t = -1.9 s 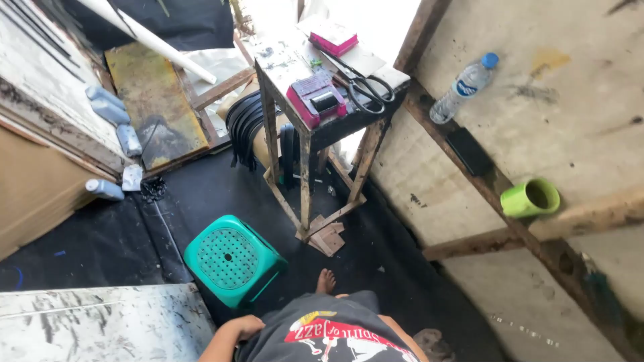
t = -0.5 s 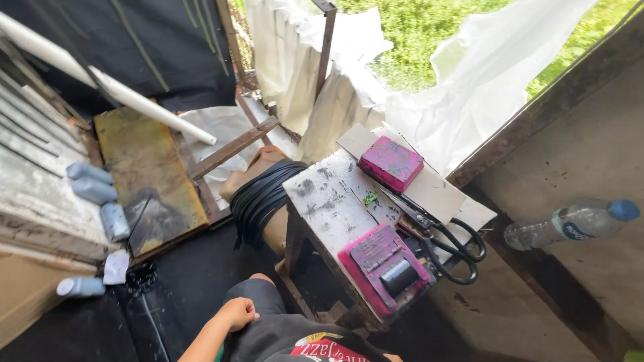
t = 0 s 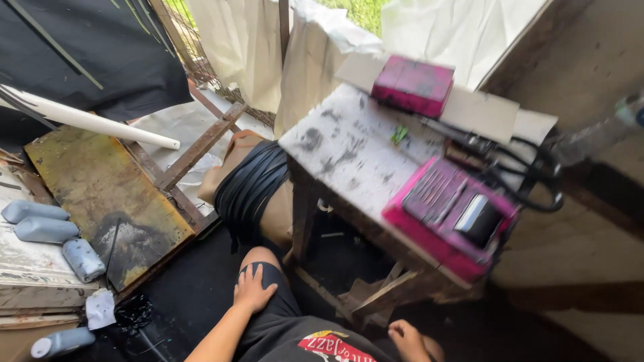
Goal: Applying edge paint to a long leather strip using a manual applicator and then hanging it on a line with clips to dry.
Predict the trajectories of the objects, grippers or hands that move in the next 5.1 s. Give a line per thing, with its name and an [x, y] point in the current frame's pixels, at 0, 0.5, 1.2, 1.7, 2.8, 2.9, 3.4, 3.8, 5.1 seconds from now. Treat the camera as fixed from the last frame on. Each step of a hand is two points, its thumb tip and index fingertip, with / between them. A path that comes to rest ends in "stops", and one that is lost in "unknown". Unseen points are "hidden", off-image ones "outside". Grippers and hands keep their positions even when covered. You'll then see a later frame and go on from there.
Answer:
long black leather strip: hidden hidden hidden hidden [246, 162] [245, 163] [225, 174] [273, 232] [287, 261]
left hand: [276, 284]/[259, 264] [271, 233]/[268, 224] [246, 191]/[239, 184] [238, 185]/[232, 184] [236, 186]/[228, 189] [233, 186]/[226, 189] [212, 192]/[217, 189] [280, 263]/[290, 246] [195, 176]/[205, 169]
right hand: [390, 330]/[389, 328] [372, 336]/[371, 333] [374, 333]/[373, 331] [373, 331]/[372, 330] [367, 331]/[365, 332] [368, 332]/[366, 333] [336, 334]/[333, 330] [292, 327]/[295, 286] unknown

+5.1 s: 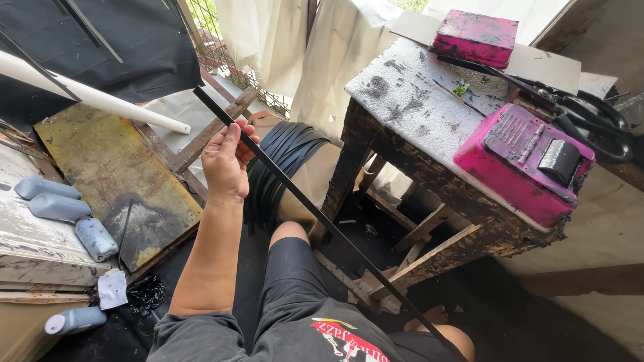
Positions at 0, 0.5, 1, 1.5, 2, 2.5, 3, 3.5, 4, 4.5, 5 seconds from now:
long black leather strip: [322, 218] [322, 263] [417, 316] [469, 268] [463, 268] [373, 177] [407, 36] [478, 98] [469, 86] [464, 89] [498, 117]
left hand: [232, 125]/[241, 120] [164, 170]/[162, 172] [409, 329]/[432, 303] [436, 269]/[450, 257] [436, 264]/[454, 263] [332, 167]/[346, 163] [377, 34]/[384, 21] [463, 91]/[463, 91] [455, 76]/[454, 73] [449, 78]/[450, 73] [492, 109]/[484, 109]

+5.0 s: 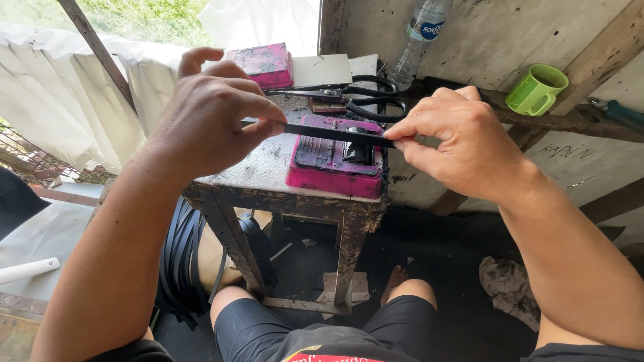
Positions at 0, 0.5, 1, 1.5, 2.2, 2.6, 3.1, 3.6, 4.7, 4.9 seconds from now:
long black leather strip: [297, 129] [343, 137] [368, 139] [217, 123] [297, 134] [347, 139] [378, 141] [364, 138] [374, 140] [376, 139]
left hand: [288, 125]/[284, 127] [334, 134]/[330, 137] [364, 136]/[353, 138] [360, 134]/[354, 132] [288, 132]/[287, 130] [337, 137]/[337, 137] [371, 139]/[364, 137] [358, 140]/[352, 136] [362, 137]/[358, 140] [364, 133]/[360, 132]
right hand: [399, 141]/[390, 141] [445, 149]/[441, 148] [468, 155]/[460, 151] [382, 131]/[371, 133] [381, 132]/[372, 139] [434, 140]/[423, 146] [455, 145]/[446, 143] [392, 129]/[375, 135] [454, 141]/[439, 148] [449, 146]/[438, 145]

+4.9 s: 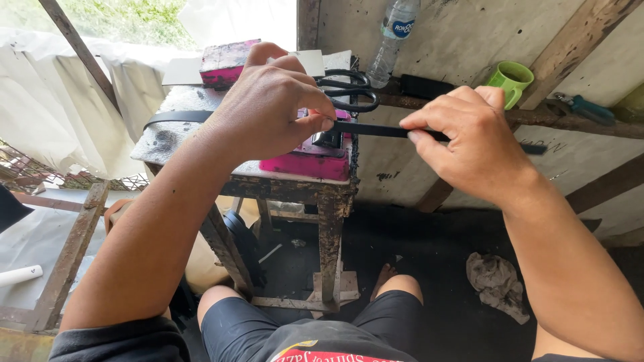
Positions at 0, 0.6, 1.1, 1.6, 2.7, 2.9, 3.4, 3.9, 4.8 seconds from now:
long black leather strip: [347, 128] [302, 125] [288, 124] [345, 129] [322, 127] [293, 124] [325, 128] [365, 131] [357, 130]
left hand: [335, 121]/[331, 121] [289, 126]/[289, 123] [271, 122]/[268, 119] [330, 124]/[328, 127] [301, 127]/[300, 125] [262, 122]/[260, 119] [295, 124]/[293, 126] [338, 127]/[336, 128] [332, 128]/[332, 123]
right hand: [415, 132]/[405, 132] [365, 121]/[352, 124] [362, 120]/[347, 124] [420, 131]/[409, 133] [379, 128]/[364, 124] [368, 125]/[352, 126] [398, 128]/[383, 130] [436, 135]/[426, 135] [396, 131]/[379, 125]

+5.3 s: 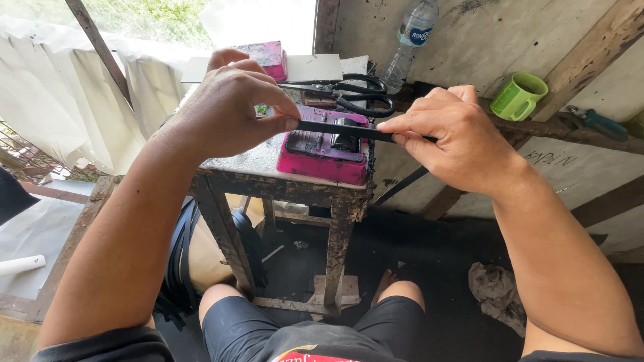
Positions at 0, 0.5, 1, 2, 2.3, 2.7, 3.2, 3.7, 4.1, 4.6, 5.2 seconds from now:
long black leather strip: [340, 130] [394, 138] [414, 139] [352, 130] [359, 132] [405, 138] [432, 141] [443, 148] [400, 135] [376, 133] [425, 139]
left hand: [298, 122]/[298, 122] [349, 132]/[347, 131] [365, 128]/[364, 126] [277, 123]/[278, 120] [287, 123]/[284, 123] [332, 129]/[329, 126] [358, 131]/[353, 130] [373, 125]/[368, 126] [353, 126]/[351, 120] [291, 119]/[287, 118] [343, 126]/[339, 126]
right hand: [399, 134]/[381, 135] [445, 142]/[432, 141] [458, 138]/[443, 140] [395, 133]/[382, 132] [402, 133]/[389, 133] [444, 139]/[433, 138] [467, 140]/[454, 136] [437, 131]/[416, 128] [413, 138]/[399, 129] [394, 137]/[382, 130] [443, 140]/[432, 136]

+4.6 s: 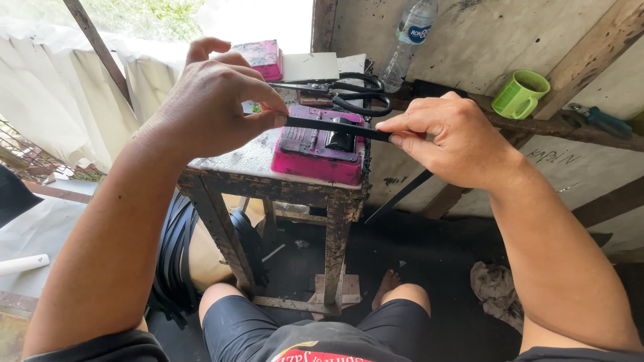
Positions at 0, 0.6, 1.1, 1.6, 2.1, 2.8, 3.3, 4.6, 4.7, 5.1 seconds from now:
long black leather strip: [372, 134] [422, 140] [444, 146] [420, 137] [386, 136] [435, 142] [441, 143] [374, 134] [381, 135] [423, 139]
left hand: [287, 120]/[283, 119] [339, 127]/[336, 127] [362, 127]/[360, 125] [367, 124]/[365, 118] [288, 121]/[285, 122] [345, 128]/[339, 131] [355, 127]/[351, 124] [290, 122]/[284, 123] [297, 123]/[294, 124] [343, 127]/[337, 130]
right hand: [391, 138]/[379, 131] [441, 141]/[429, 136] [465, 147]/[451, 142] [432, 137]/[416, 127] [404, 138]/[391, 134] [456, 145]/[446, 143] [463, 145]/[452, 139] [392, 136]/[379, 131] [399, 136]/[386, 131] [440, 139]/[429, 135]

